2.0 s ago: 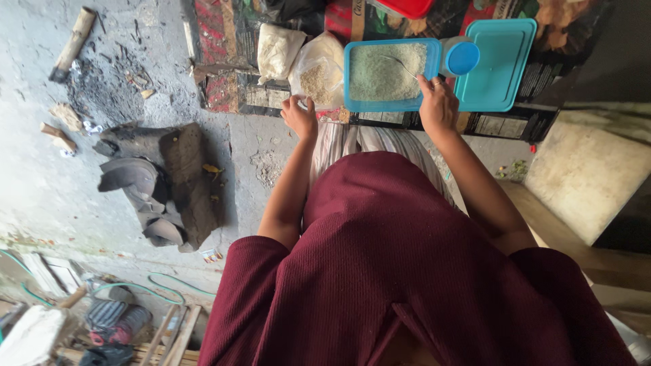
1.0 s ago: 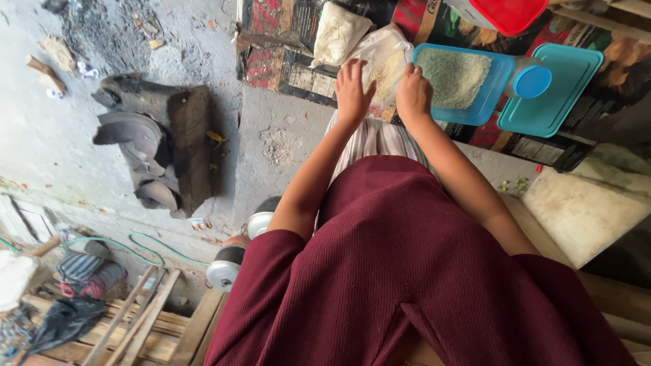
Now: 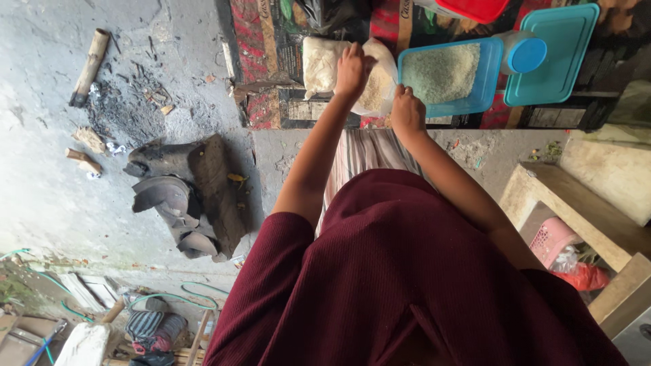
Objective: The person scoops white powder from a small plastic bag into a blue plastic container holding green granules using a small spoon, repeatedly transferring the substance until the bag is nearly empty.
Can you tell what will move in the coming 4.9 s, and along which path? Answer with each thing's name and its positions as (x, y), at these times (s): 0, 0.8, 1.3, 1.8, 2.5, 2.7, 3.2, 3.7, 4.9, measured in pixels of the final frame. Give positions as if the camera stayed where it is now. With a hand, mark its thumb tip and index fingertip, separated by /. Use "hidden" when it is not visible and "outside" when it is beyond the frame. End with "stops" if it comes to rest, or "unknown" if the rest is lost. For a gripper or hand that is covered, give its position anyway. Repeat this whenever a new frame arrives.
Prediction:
small metal spoon: hidden hidden (391, 91) (385, 100) (392, 103) (397, 102) (427, 91) (464, 69) (382, 89)
open clear plastic bag of powder: (375, 78) (370, 77) (369, 78) (377, 81) (382, 78) (383, 79) (386, 74) (386, 64) (381, 72)
left hand: (374, 64)/(373, 63) (355, 48)/(362, 60) (356, 99)/(332, 79) (364, 103)/(352, 88) (364, 93)/(350, 75) (366, 87)/(354, 72) (377, 90)/(379, 81) (382, 92)/(377, 73) (370, 106)/(368, 95)
right hand: (400, 102)/(403, 90) (405, 105)/(406, 94) (400, 112)/(401, 104) (386, 116)/(388, 107) (408, 118)/(402, 115) (416, 117)/(409, 114) (447, 109)/(437, 106) (482, 86)/(477, 78) (384, 106)/(389, 100)

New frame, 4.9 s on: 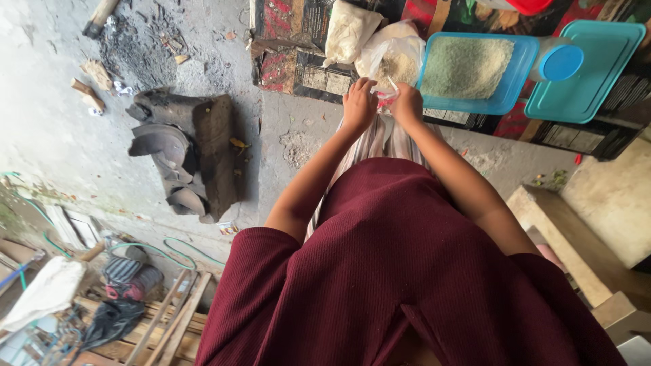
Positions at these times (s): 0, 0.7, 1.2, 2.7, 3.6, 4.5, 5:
small metal spoon: (390, 80) (386, 86) (415, 91) (402, 79) (388, 92) (438, 93) (474, 77)
right hand: (389, 98)/(395, 93) (400, 98)/(393, 99) (430, 109)/(422, 106) (412, 93)/(413, 89) (400, 102)/(395, 102) (455, 111)/(446, 109) (496, 101)/(492, 87)

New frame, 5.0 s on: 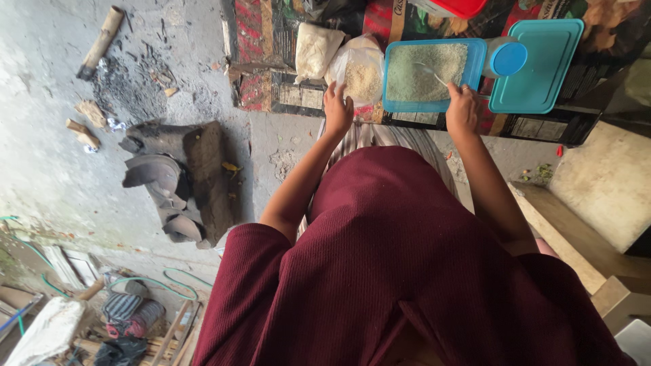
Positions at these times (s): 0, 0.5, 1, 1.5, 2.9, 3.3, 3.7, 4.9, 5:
small metal spoon: (433, 74) (381, 86) (373, 90) (361, 99) (410, 97) (432, 79) (395, 86) (362, 110) (361, 108)
right hand: (457, 94)/(451, 82) (399, 99)/(398, 94) (381, 102)/(381, 101) (371, 108)/(367, 107) (425, 112)/(418, 111) (448, 104)/(445, 93) (418, 102)/(415, 95) (373, 119)/(367, 119) (373, 120)/(367, 121)

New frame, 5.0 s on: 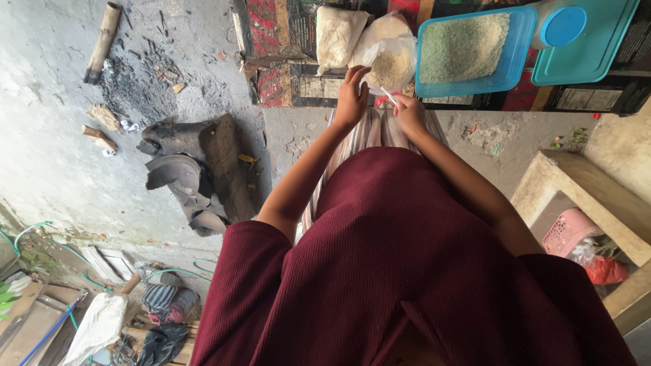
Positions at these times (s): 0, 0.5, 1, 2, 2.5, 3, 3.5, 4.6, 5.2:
small metal spoon: (384, 90) (397, 83) (418, 76) (463, 37) (400, 60) (391, 72) (382, 82) (382, 83) (398, 81)
open clear plastic bag of powder: (386, 56) (388, 56) (391, 56) (384, 52) (384, 50) (383, 51) (382, 48) (374, 48) (377, 53)
left hand: (364, 83)/(370, 68) (367, 80)/(372, 66) (372, 77)/(374, 62) (374, 71)/(373, 56) (370, 76)/(370, 60) (363, 77)/(366, 60) (362, 78)/(365, 61) (365, 49)/(376, 46) (376, 35)/(379, 33)
right hand: (398, 102)/(392, 104) (415, 97)/(409, 94) (438, 91)/(429, 88) (485, 58)/(479, 43) (412, 78)/(411, 72) (391, 94)/(400, 81) (397, 91)/(390, 91) (402, 94)/(397, 93) (419, 96)/(411, 95)

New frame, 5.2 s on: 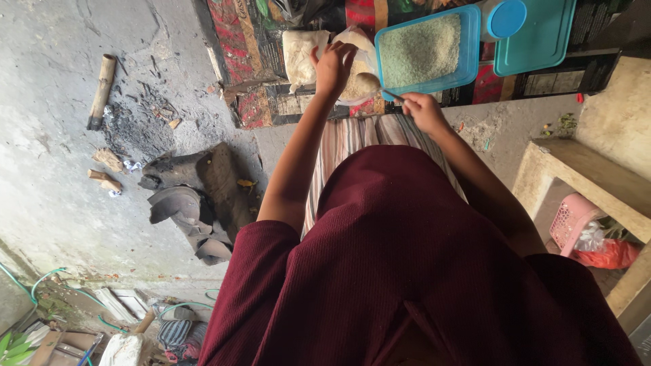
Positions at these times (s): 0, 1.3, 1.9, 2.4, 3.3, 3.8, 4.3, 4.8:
small metal spoon: (382, 90) (433, 56) (425, 70) (422, 81) (389, 90) (379, 89) (367, 88) (365, 91)
left hand: (353, 50)/(356, 49) (359, 79)/(357, 55) (357, 80)/(354, 56) (354, 83)/(353, 58) (343, 98)/(341, 85) (344, 101)/(344, 98) (350, 100)/(353, 97) (344, 100)/(348, 97)
right hand: (405, 102)/(397, 102) (445, 73)/(446, 65) (434, 90)/(438, 87) (437, 98)/(437, 89) (412, 105)/(409, 98) (386, 103)/(390, 88) (375, 105)/(375, 101) (379, 102)/(372, 96)

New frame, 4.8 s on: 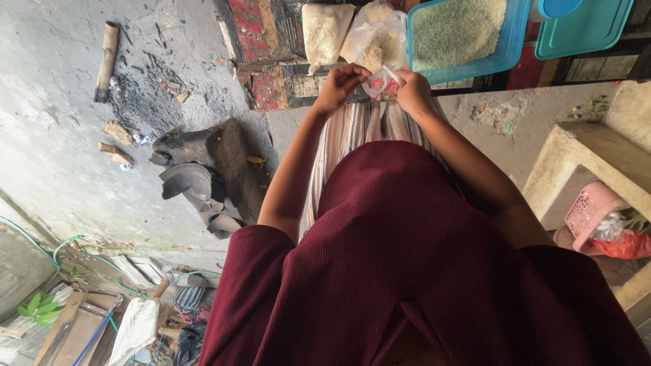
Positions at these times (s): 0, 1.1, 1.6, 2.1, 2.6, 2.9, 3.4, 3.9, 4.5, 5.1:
small metal spoon: (386, 68) (422, 62) (467, 41) (408, 54) (394, 44) (380, 59) (381, 66) (391, 64) (430, 50) (467, 34)
left hand: (364, 79)/(369, 76) (375, 80)/(365, 45) (375, 80)/(364, 46) (371, 77)/(358, 46) (364, 81)/(357, 46) (361, 82)/(359, 48) (360, 84)/(359, 50) (360, 79)/(357, 48) stops
right hand: (401, 80)/(393, 74) (447, 76)/(436, 73) (496, 59)/(486, 47) (440, 69)/(428, 56) (405, 56)/(403, 50) (392, 68)/(390, 67) (401, 75)/(397, 77) (415, 75)/(408, 73) (453, 66)/(442, 64) (487, 53)/(482, 42)

